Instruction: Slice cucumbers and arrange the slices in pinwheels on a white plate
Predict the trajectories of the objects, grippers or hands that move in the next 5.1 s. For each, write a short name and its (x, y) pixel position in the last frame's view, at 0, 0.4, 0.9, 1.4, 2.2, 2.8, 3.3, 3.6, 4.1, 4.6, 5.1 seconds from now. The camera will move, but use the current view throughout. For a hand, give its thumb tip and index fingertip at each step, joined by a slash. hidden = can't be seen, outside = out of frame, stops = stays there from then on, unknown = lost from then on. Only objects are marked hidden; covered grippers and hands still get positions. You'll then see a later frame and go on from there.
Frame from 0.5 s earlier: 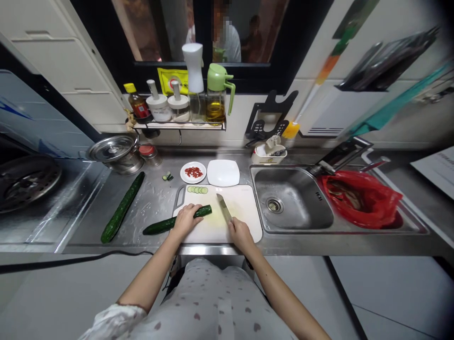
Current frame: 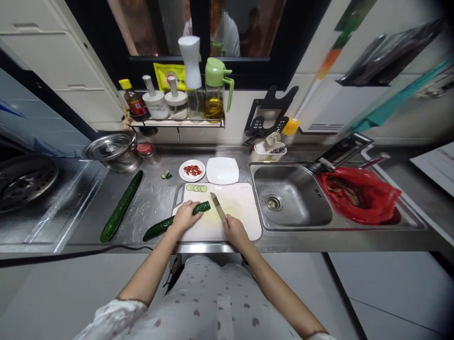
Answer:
small cucumber scrap: hidden hidden hidden hidden hidden hidden hidden hidden hidden (205, 200) (186, 189)
left hand: (201, 212)/(201, 202) (203, 215)/(204, 201) (205, 211)/(210, 205) (205, 211)/(210, 205) (206, 211)/(210, 206) (206, 211)/(210, 206) (205, 211)/(210, 206) (206, 211)/(209, 206) (205, 211)/(210, 206) (206, 205)/(207, 197) (188, 191)/(189, 190)
right hand: (225, 220)/(224, 223) (223, 219)/(222, 221) (221, 220)/(219, 218) (219, 221)/(217, 219) (222, 230)/(218, 224) (221, 228)/(217, 221) (219, 227)/(215, 220) (221, 229)/(217, 222) (219, 227)/(216, 220) (232, 225)/(223, 214) (238, 229)/(227, 217)

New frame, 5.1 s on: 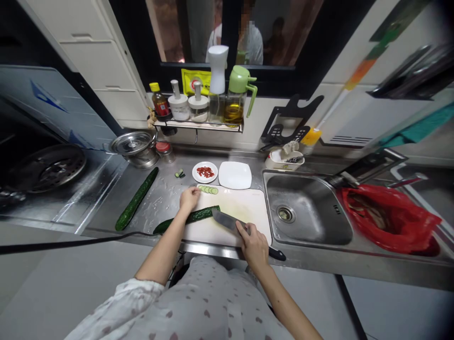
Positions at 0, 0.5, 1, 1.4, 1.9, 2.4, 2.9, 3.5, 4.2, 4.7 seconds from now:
kitchen knife with black handle: (233, 225) (233, 224) (235, 217) (228, 216) (223, 213) (222, 214) (224, 218) stops
small cucumber scrap: (198, 190) (187, 183) (176, 177) stops
right hand: (247, 237)/(236, 222) (247, 237)/(239, 224) (239, 226)/(236, 230) (230, 224)/(230, 223) (227, 224)/(226, 223) (227, 228)/(224, 222) (229, 234)/(225, 227) stops

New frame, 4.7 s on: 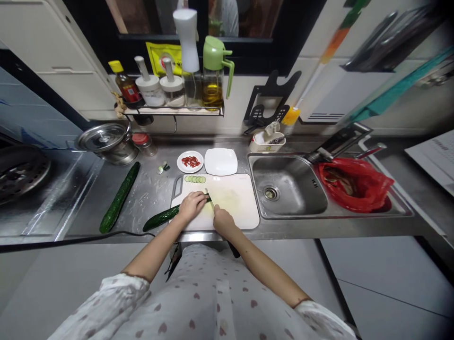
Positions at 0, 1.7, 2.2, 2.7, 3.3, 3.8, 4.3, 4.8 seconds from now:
kitchen knife with black handle: (213, 204) (210, 202) (211, 203) (212, 205) (209, 199) (212, 205) (215, 210) (222, 211)
right hand: (218, 217)/(215, 211) (216, 216)/(213, 210) (217, 218)/(214, 211) (218, 219)/(214, 214) (213, 210)/(211, 203) (218, 219)/(215, 212) (223, 227)/(219, 220) (234, 223)/(229, 219)

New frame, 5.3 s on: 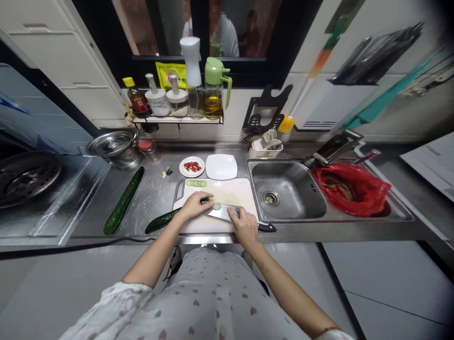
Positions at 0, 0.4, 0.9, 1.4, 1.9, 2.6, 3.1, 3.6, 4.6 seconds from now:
kitchen knife with black handle: (227, 213) (226, 214) (229, 212) (232, 211) (233, 211) (232, 206) (224, 204) (214, 202) (211, 201)
thin cucumber slice: (216, 206) (216, 203) (207, 189) (206, 183) stops
left hand: (212, 203)/(213, 197) (215, 206)/(212, 203) (204, 190)/(205, 187) (201, 183)/(204, 180) (202, 182)/(205, 182) (205, 198)/(206, 197) (205, 202)/(207, 199) stops
right hand: (237, 217)/(228, 208) (236, 218)/(228, 209) (242, 221)/(233, 210) (244, 221)/(237, 210) (244, 219)/(239, 209) (239, 215)/(236, 213) (226, 211)/(226, 209) (219, 211)/(218, 208) (218, 214)/(215, 209)

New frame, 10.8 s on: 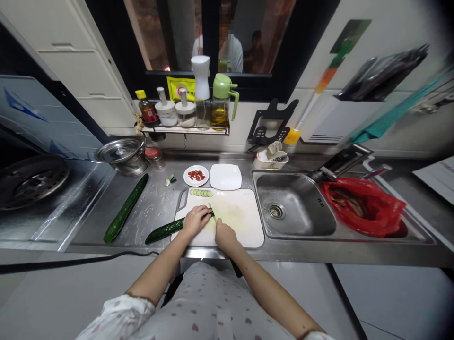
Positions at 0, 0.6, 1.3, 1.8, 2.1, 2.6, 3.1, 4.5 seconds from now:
kitchen knife with black handle: (215, 218) (212, 211) (218, 221) (225, 220) (227, 219) (227, 221) (228, 218) (238, 219)
thin cucumber slice: hidden hidden hidden hidden (213, 205) (215, 210) (216, 210) (213, 194)
left hand: (210, 214)/(212, 211) (210, 214)/(212, 211) (209, 214)/(212, 210) (208, 208)/(209, 202) (212, 201)/(213, 197) (219, 209)/(217, 208) (218, 205)/(216, 207) (211, 195)/(210, 193)
right hand: (220, 233)/(217, 225) (217, 224)/(214, 217) (225, 230)/(222, 226) (234, 231)/(231, 230) (232, 228)/(231, 230) (229, 228)/(229, 230) (230, 226)/(230, 227) (239, 227)/(242, 230)

